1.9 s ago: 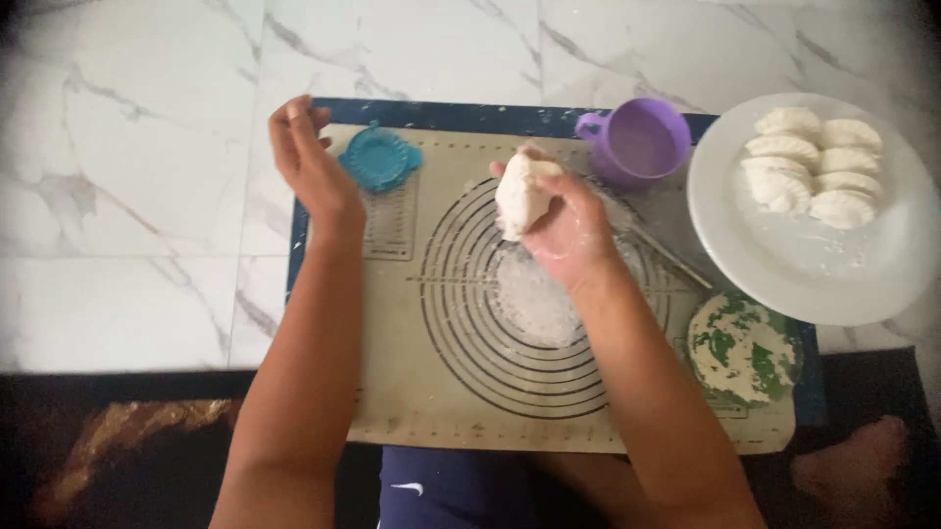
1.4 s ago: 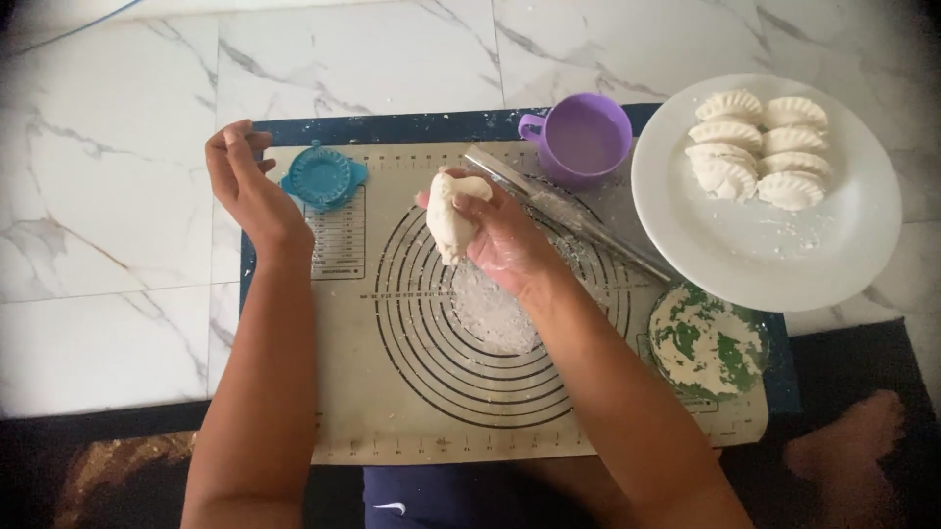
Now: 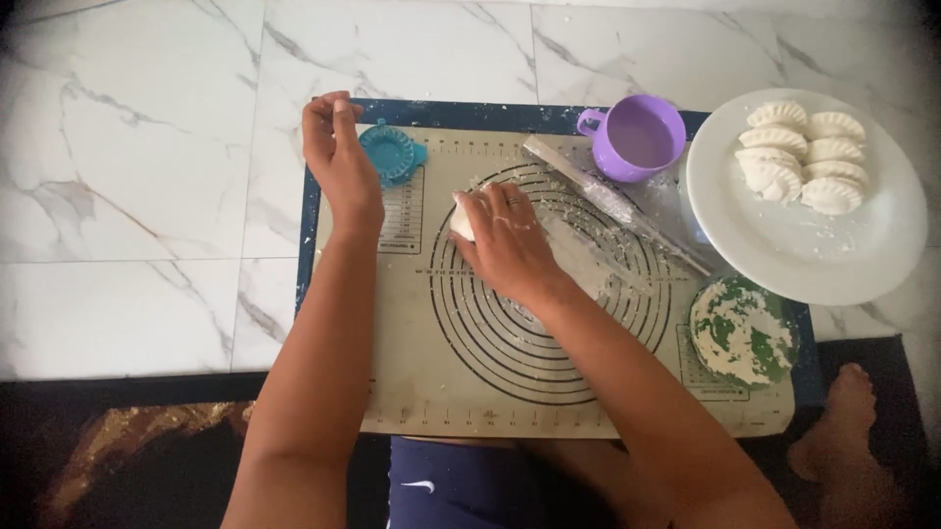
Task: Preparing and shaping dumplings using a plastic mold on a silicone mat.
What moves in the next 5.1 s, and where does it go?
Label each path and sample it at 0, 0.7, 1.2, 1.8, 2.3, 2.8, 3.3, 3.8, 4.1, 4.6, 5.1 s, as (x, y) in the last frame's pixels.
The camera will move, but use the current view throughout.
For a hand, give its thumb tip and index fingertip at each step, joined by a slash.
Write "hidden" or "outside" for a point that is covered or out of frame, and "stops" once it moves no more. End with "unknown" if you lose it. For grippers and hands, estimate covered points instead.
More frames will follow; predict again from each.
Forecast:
large white dough lump: (463, 220) (464, 182) (464, 242) (463, 170) (538, 167) (534, 212) (535, 205) (536, 192) (527, 211) (521, 188) (543, 197)
left hand: (336, 105)/(348, 110) (343, 111)/(359, 119) (331, 110)/(346, 102) (341, 104)/(352, 99) (355, 107)/(360, 99) (364, 107)/(373, 99) (382, 109)/(395, 110) (387, 114)/(398, 115) (392, 113)/(407, 115) (393, 113)/(404, 116) (407, 119)/(409, 110)
right hand: (453, 235)/(461, 194) (451, 182)/(478, 158) (456, 247)/(476, 224) (449, 169)/(471, 148) (550, 120)/(526, 129) (562, 163)/(515, 185) (532, 162)/(520, 172) (542, 152)/(517, 143) (512, 166)/(502, 174) (544, 148)/(510, 151) (544, 162)/(524, 156)

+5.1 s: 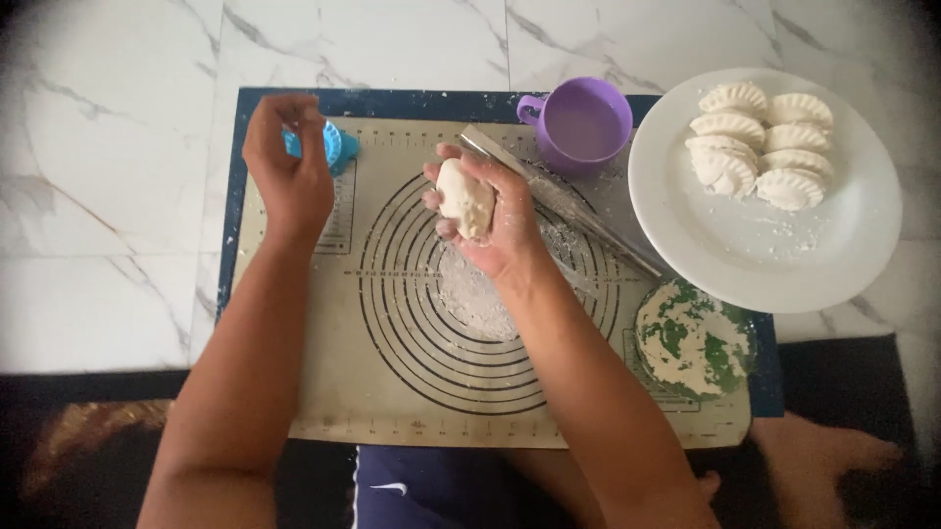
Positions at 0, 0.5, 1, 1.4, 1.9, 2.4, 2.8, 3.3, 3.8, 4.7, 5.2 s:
large white dough lump: (465, 198) (467, 213) (464, 199) (466, 213) (449, 188) (469, 210) (437, 181) (466, 223) (440, 171) (437, 170) (432, 183)
left hand: (309, 114)/(314, 104) (313, 117)/(324, 113) (310, 116)/(319, 112) (309, 117)/(321, 113) (321, 132)/(335, 127) (330, 134)/(343, 132) (333, 141)/(343, 136) (346, 138)/(354, 136) (444, 199)/(413, 139) (439, 199)/(432, 144) (432, 207)/(432, 160)
right hand: (461, 161)/(443, 153) (460, 153)/(456, 178) (471, 160)/(455, 152) (449, 184)/(462, 181) (463, 142)/(432, 149) (459, 153)/(456, 165) (450, 149)/(441, 148) (459, 164)/(464, 187) (451, 138)/(442, 136) (433, 183)/(451, 147) (425, 198)/(439, 168)

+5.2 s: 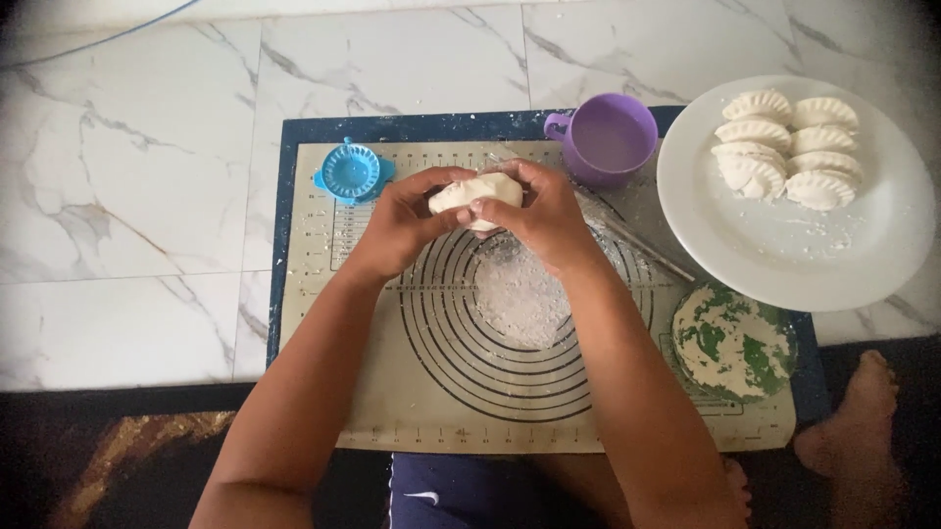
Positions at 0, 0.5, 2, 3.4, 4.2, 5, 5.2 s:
large white dough lump: (476, 197) (523, 163) (667, 35) outside (647, 80) (654, 95) (606, 97)
small white dough piece: hidden (437, 177) (459, 204) stops
left hand: (476, 220)/(475, 175) (455, 187)/(455, 152) (450, 185)/(445, 165) (444, 184)/(445, 170) (441, 178)/(443, 166) (439, 177)/(442, 169) (431, 175)/(438, 168)
right hand: (471, 211)/(482, 182) (527, 155)/(520, 143) (649, 61)/(694, 12) outside (661, 108)/(659, 71) (641, 113)/(671, 62) (634, 104)/(638, 77)

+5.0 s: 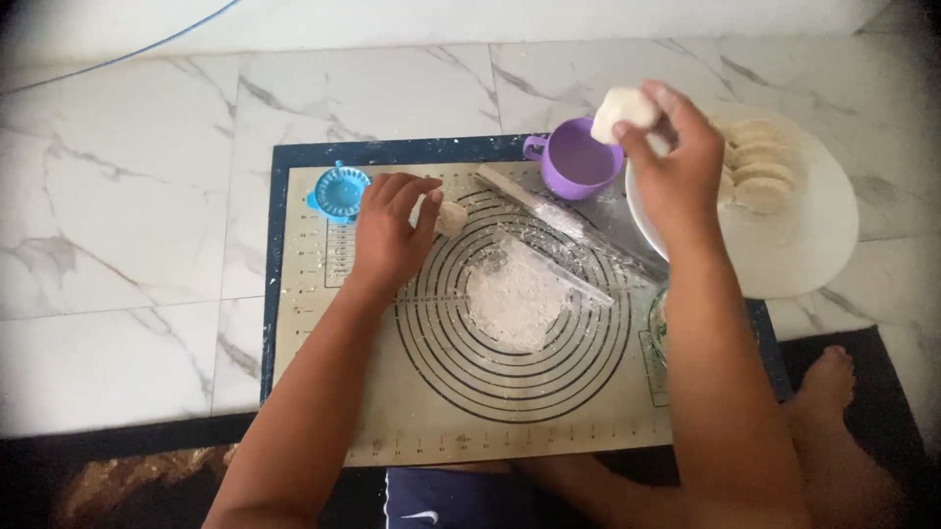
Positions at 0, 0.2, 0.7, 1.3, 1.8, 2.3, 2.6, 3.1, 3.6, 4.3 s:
large white dough lump: (623, 115) (585, 115) (528, 223) (524, 195) (517, 206) (515, 227) (494, 201) (519, 233) (528, 229) (536, 207)
left hand: (434, 192)/(436, 185) (427, 191)/(432, 185) (416, 185)/(424, 180) (418, 186)/(428, 180) (422, 186)/(432, 181) (425, 187)/(437, 184) (411, 184)/(421, 178) (407, 181)/(418, 179) stops
right hand: (614, 129)/(635, 87) (610, 120)/(610, 99) (548, 157)/(526, 194) (539, 167)/(527, 167) (518, 181)/(511, 165) (524, 169)/(499, 205) (509, 174)/(482, 171) (522, 175)/(511, 211) (527, 170)/(523, 207) (543, 168)/(512, 176)

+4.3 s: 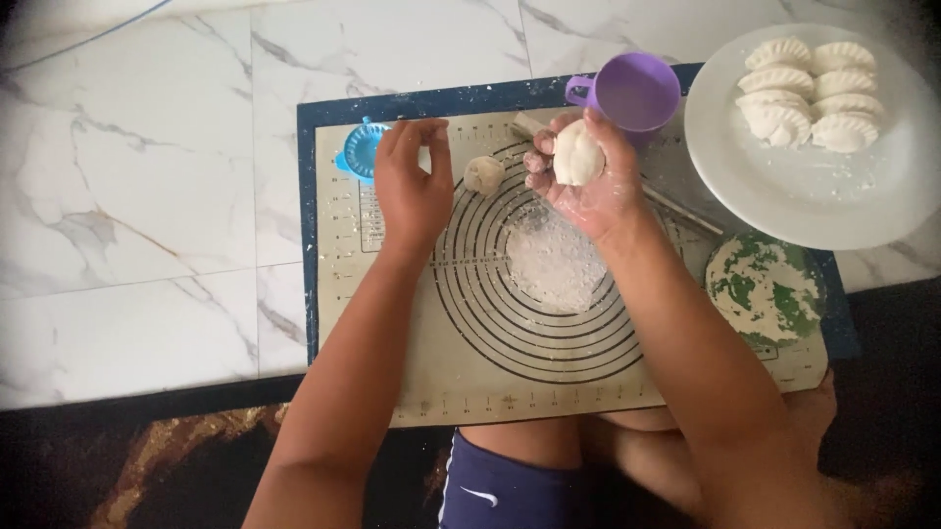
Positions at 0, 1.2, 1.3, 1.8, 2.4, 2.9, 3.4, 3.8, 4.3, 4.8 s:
large white dough lump: (578, 154) (582, 170) (579, 174) (555, 138) (580, 165) (553, 147) (586, 163) (568, 133) (582, 152) (564, 134)
left hand: (433, 133)/(445, 130) (434, 126)/(446, 123) (437, 126)/(447, 125) (425, 123)/(435, 118) (448, 125)/(461, 122) (449, 125)/(461, 122) (447, 125)/(461, 122) (448, 126)/(460, 124) (444, 123)/(454, 122) (457, 136)/(467, 128)
right hand: (587, 109)/(552, 120) (586, 103)/(574, 145) (572, 102)/(571, 148) (573, 99)/(544, 96) (580, 101)/(573, 143) (572, 109)/(542, 98) (594, 96)/(576, 134) (598, 91)/(573, 101) (595, 103)/(576, 123) (587, 102)/(561, 97)

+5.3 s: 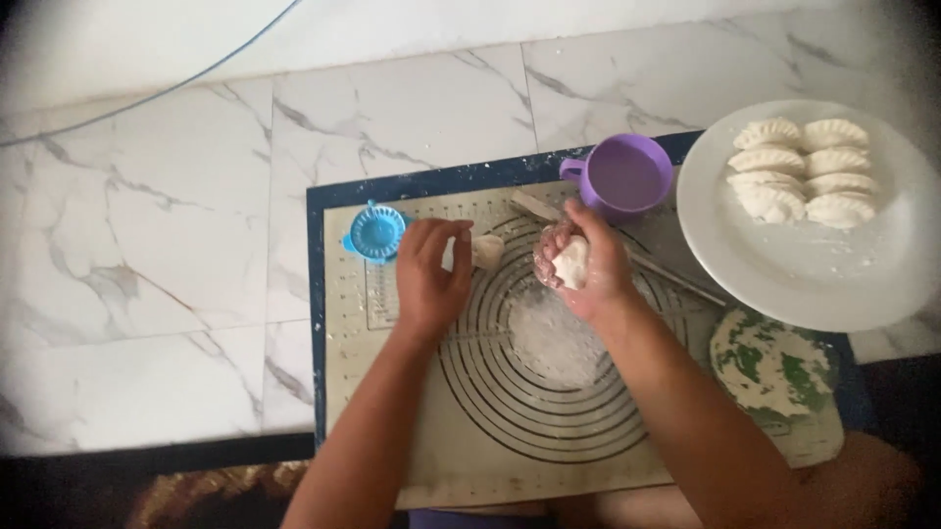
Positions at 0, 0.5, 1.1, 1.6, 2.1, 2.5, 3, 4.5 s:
large white dough lump: (570, 262) (570, 236) (579, 250) (579, 250) (566, 252) (575, 275) (560, 237) (580, 234)
left hand: (459, 232)/(470, 227) (431, 226)/(441, 222) (444, 222)/(455, 218) stops
right hand: (567, 207)/(560, 241) (583, 210)/(563, 195) (581, 200)/(568, 222) (596, 201)/(574, 206) (587, 195)/(557, 221) (590, 198)/(576, 256) (578, 202)/(553, 201) (612, 190)/(577, 207)

